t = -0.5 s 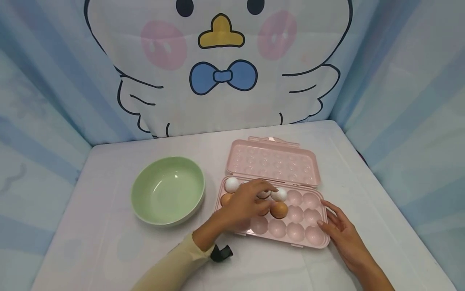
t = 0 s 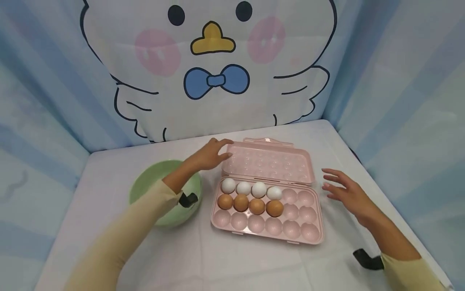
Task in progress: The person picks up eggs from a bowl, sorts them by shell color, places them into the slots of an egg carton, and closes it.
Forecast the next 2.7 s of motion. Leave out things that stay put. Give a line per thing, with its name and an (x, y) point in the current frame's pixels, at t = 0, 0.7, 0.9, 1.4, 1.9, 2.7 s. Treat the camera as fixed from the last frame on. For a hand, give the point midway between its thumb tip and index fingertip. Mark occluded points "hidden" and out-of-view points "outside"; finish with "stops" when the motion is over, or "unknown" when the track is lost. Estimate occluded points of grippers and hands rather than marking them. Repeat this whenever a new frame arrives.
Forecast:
pink egg carton with hinged lid: (268, 163) (268, 163) (268, 160) (274, 160) (265, 204) (266, 205)
left hand: (235, 150) (231, 150) (231, 146) (220, 150) (224, 209) (236, 219)
right hand: (322, 176) (307, 160) (309, 156) (322, 166) (319, 243) (278, 231)

